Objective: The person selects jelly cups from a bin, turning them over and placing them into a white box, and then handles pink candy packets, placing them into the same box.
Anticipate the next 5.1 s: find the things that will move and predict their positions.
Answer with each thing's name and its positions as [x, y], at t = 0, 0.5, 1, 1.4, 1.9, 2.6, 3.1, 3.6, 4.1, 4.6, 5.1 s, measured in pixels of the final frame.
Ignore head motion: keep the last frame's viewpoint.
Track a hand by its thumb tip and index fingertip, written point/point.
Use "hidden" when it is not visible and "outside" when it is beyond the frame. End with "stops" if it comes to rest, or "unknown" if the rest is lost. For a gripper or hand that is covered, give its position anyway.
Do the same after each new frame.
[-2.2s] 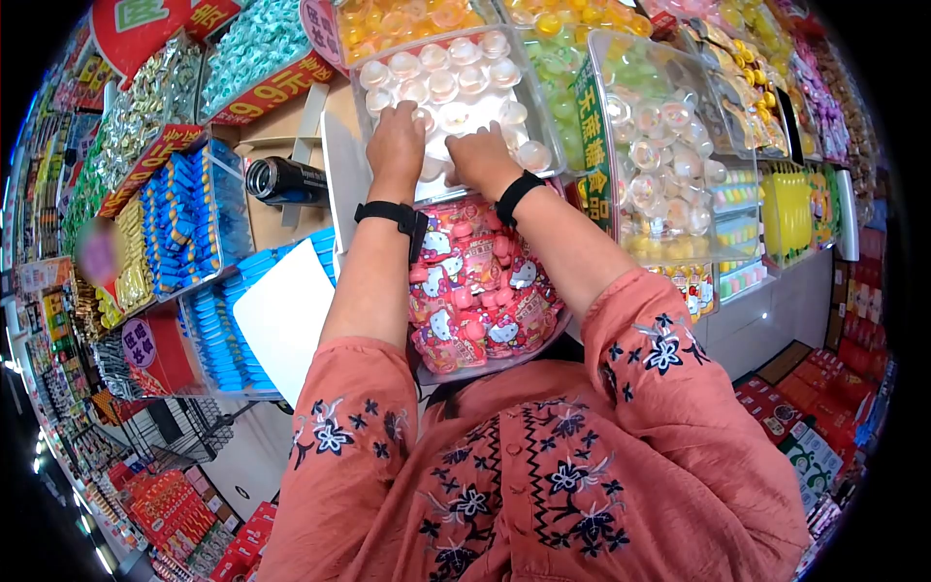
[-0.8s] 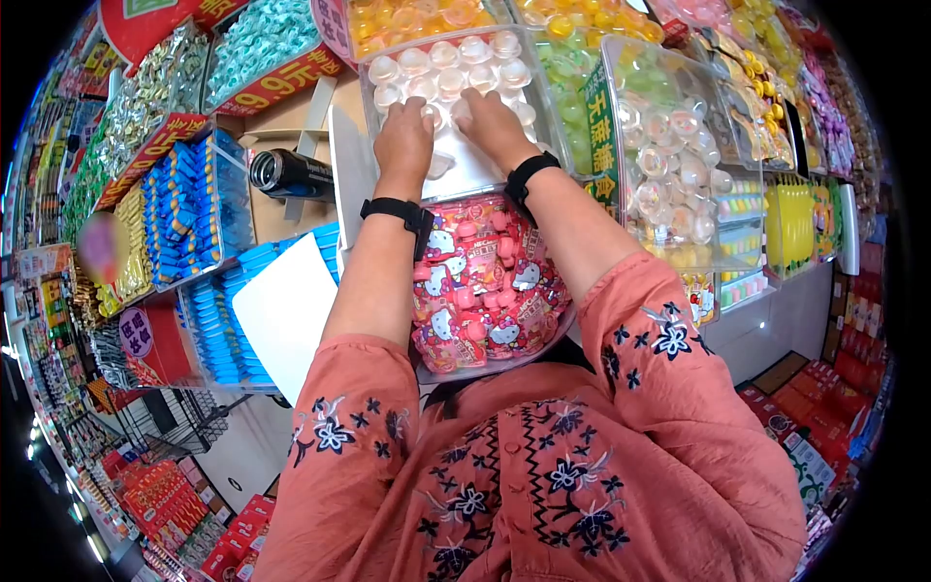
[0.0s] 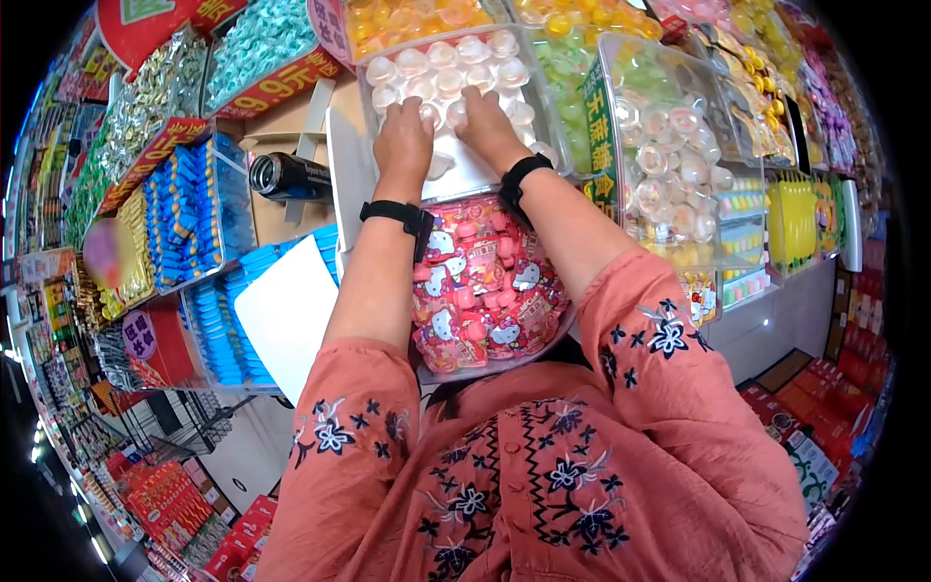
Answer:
small translucent white jelly cup: [438, 166] [438, 166] [438, 166] [438, 166] [438, 166] [448, 165] [452, 167] [455, 176] stops
left hand: [429, 119]/[419, 101] [420, 116]/[412, 100] [401, 122]/[399, 124] [413, 137]/[410, 137] [425, 145]/[416, 145] [442, 155]/[429, 148] [443, 156]/[432, 146] [444, 160]/[429, 150] [443, 164]/[428, 154] [447, 171]/[431, 159] [457, 166]/[436, 167]

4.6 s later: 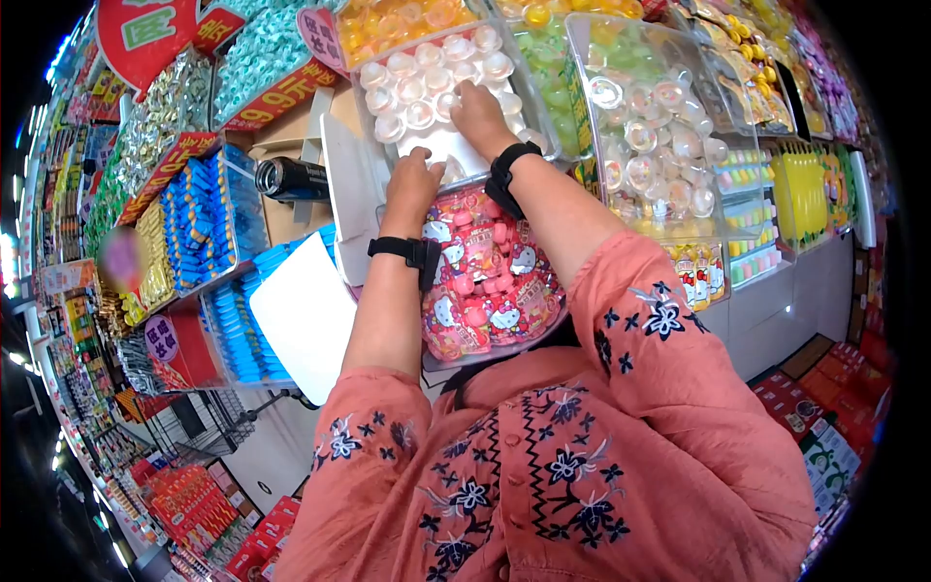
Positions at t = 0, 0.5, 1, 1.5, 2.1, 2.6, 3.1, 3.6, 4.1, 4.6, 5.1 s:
small translucent white jelly cup: [451, 170] [455, 168] hidden hidden hidden [451, 135] hidden hidden hidden [450, 134] [455, 132]
left hand: [440, 164]/[425, 154] [449, 159]/[431, 161] [468, 159]/[450, 167] [476, 151]/[465, 161] [468, 153]/[450, 147] [470, 155]/[451, 132] [454, 150]/[447, 135] [468, 161]/[462, 146] [473, 164]/[453, 141] [453, 142]/[444, 132] [468, 153]/[465, 141]

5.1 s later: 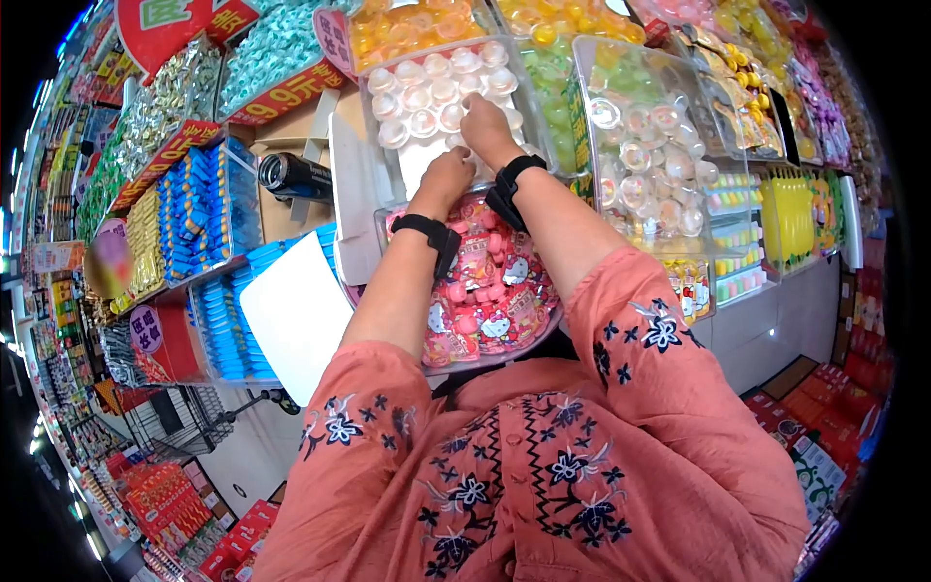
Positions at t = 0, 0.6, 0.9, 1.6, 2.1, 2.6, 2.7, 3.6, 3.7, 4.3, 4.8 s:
clear jelly cup with pale peach filling: hidden hidden hidden hidden hidden hidden hidden [670, 106] [581, 79] [469, 108] [410, 133]
left hand: [468, 164]/[466, 152] [475, 239]/[475, 215] [494, 303]/[498, 279] [579, 309]/[573, 288] [716, 222]/[699, 192] [664, 130]/[652, 98] [660, 127]/[649, 100] [690, 82]/[671, 86] [590, 46]/[584, 56] [458, 95]/[467, 97] [405, 117]/[411, 119]
right hand: [471, 113]/[467, 103] [421, 209]/[415, 193] [502, 283]/[496, 260] [691, 274]/[678, 260] [716, 232]/[716, 219] [715, 229]/[712, 220] [715, 231]/[712, 221] [707, 216]/[702, 204] [705, 215]/[699, 203] [694, 215]/[690, 205] [692, 216]/[689, 208]

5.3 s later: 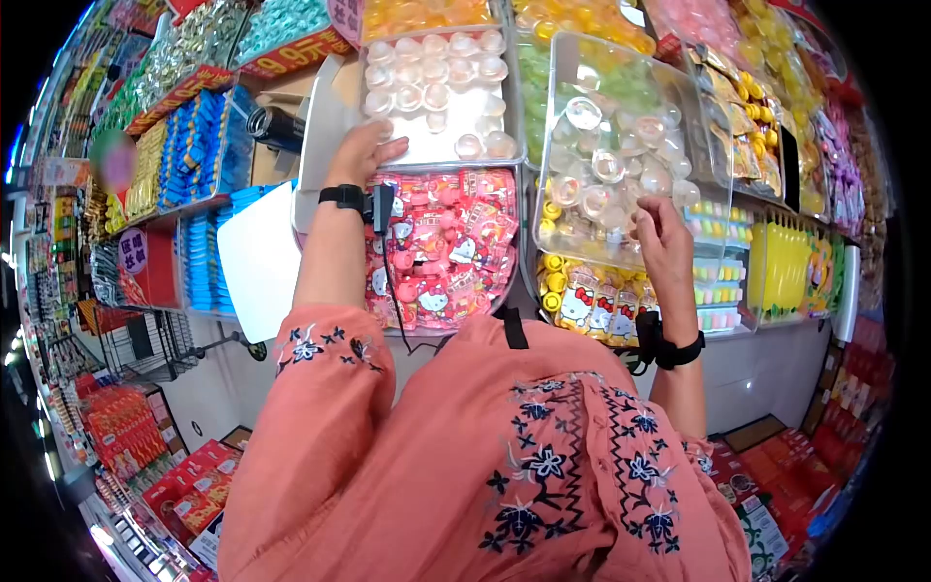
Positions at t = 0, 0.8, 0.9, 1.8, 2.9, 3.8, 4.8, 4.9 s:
clear jelly cup with round printed lid: [607, 164] [607, 164] [607, 164] [607, 164] [607, 164] [608, 153] [602, 144] [582, 153]
left hand: [388, 122]/[392, 122] [402, 126]/[399, 132] [401, 127]/[397, 136] [394, 138]/[375, 128] [395, 141]/[378, 128] [490, 166]/[483, 164] [508, 165]/[513, 158] [523, 166]/[530, 153]
right hand: [643, 215]/[642, 204] [632, 217]/[631, 207] [632, 218]/[631, 208] [631, 219]/[630, 209] [631, 220]/[629, 212] [612, 163]/[616, 139] [594, 169]/[606, 123] [577, 182]/[584, 130]

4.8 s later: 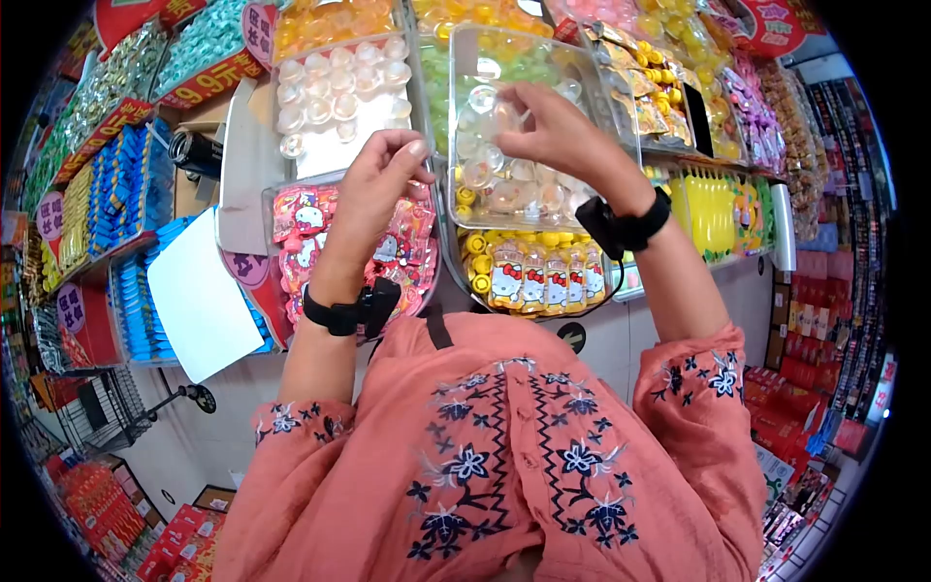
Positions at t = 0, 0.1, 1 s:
clear jelly cup with round printed lid: [505, 119] [486, 128] [376, 155]
left hand: [416, 144]/[420, 140] [429, 140]/[435, 132] [360, 165]/[366, 147]
right hand: [499, 138]/[505, 97] [482, 148]/[484, 102] [403, 172]/[375, 124]

